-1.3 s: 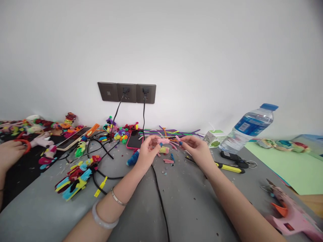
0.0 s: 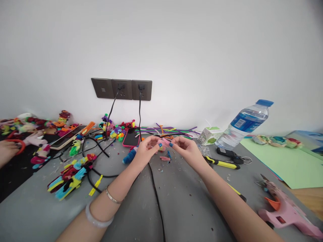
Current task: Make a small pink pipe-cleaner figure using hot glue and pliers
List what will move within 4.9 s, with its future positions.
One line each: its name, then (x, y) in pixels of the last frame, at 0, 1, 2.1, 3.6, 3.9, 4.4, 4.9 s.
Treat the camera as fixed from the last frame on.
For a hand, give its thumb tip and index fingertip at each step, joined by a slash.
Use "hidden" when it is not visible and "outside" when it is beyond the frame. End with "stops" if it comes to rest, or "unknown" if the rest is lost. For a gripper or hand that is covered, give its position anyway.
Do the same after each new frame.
pink pipe-cleaner figure: (164, 142) (164, 146) (165, 148) (164, 148) (164, 148) (165, 147) (165, 144)
right hand: (170, 144)/(171, 146) (171, 146)/(166, 146) (168, 149)/(166, 145) (169, 148)/(167, 146) (169, 148)/(166, 147) (173, 145)/(169, 145) (167, 148)/(165, 141)

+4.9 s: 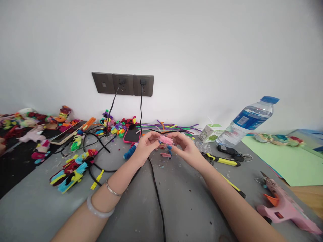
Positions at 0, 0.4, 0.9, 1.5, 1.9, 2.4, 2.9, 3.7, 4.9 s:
right hand: (168, 144)/(166, 138) (171, 141)/(169, 137) (172, 142)/(168, 135) (173, 141)/(170, 138) (174, 141)/(170, 139) stops

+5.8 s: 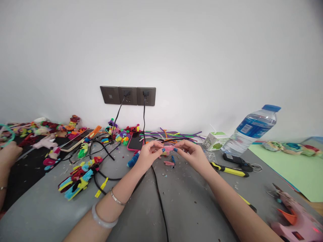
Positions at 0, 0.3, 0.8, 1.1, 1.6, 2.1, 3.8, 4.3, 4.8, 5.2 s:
pink pipe-cleaner figure: (169, 149) (169, 148) (169, 147) (170, 151) (171, 154) (170, 152) (163, 144) stops
pink hot glue gun: (300, 215) (300, 215) (300, 215) (300, 215) (300, 215) (300, 215) hidden hidden (276, 163) (203, 132)
left hand: (165, 151)/(162, 149) (165, 151)/(162, 148) (167, 153)/(163, 146) (166, 157)/(170, 145) (168, 157)/(171, 151) (166, 156)/(168, 152) (161, 148)/(160, 143) stops

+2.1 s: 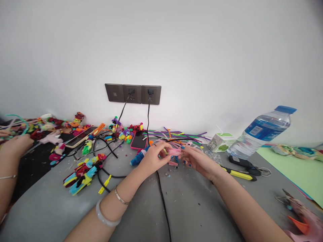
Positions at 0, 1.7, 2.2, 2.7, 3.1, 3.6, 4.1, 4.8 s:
pink pipe-cleaner figure: (174, 152) (167, 143) (168, 144) (167, 143) (167, 142) (168, 143) stops
pink hot glue gun: (309, 220) hidden hidden (288, 167) (209, 133) (201, 145) (197, 148) (205, 145)
left hand: (170, 156)/(172, 152) (164, 147)/(164, 143) (165, 148)/(164, 143) (165, 147)/(163, 143) (165, 147)/(163, 143) (166, 148)/(165, 144) (168, 150)/(167, 145) (167, 147)/(165, 142)

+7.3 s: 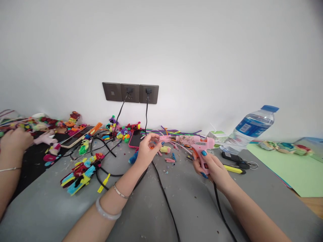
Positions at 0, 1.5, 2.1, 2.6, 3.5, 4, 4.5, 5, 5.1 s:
right hand: (200, 150)/(195, 162) (200, 152)/(192, 164) (199, 154)/(191, 164) (197, 155)/(199, 171) (198, 154)/(193, 164) (200, 152)/(193, 161) (201, 154)/(191, 162) (200, 153)/(193, 164) (201, 153)/(194, 163)

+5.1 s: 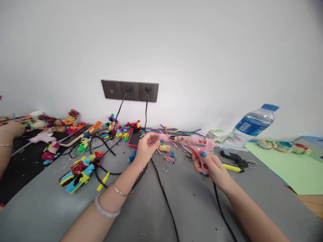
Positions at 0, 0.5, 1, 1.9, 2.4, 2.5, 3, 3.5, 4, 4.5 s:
short pink pipe-cleaner piece: (170, 159) (170, 159) (170, 159) (170, 159) (170, 159) (170, 159) (170, 159) (173, 151) (178, 142) (181, 140)
pink hot glue gun: (196, 143) (195, 143) (197, 143) (279, 162) (290, 206) (292, 206) (282, 204) stops
right hand: (200, 151)/(194, 162) (200, 152)/(193, 162) (201, 152)/(193, 161) (269, 169)/(264, 175) (296, 203)/(278, 205) (286, 211)/(277, 214) (203, 175)/(198, 173) (171, 157)/(169, 159) (183, 142)/(180, 140) (187, 140)/(186, 142)

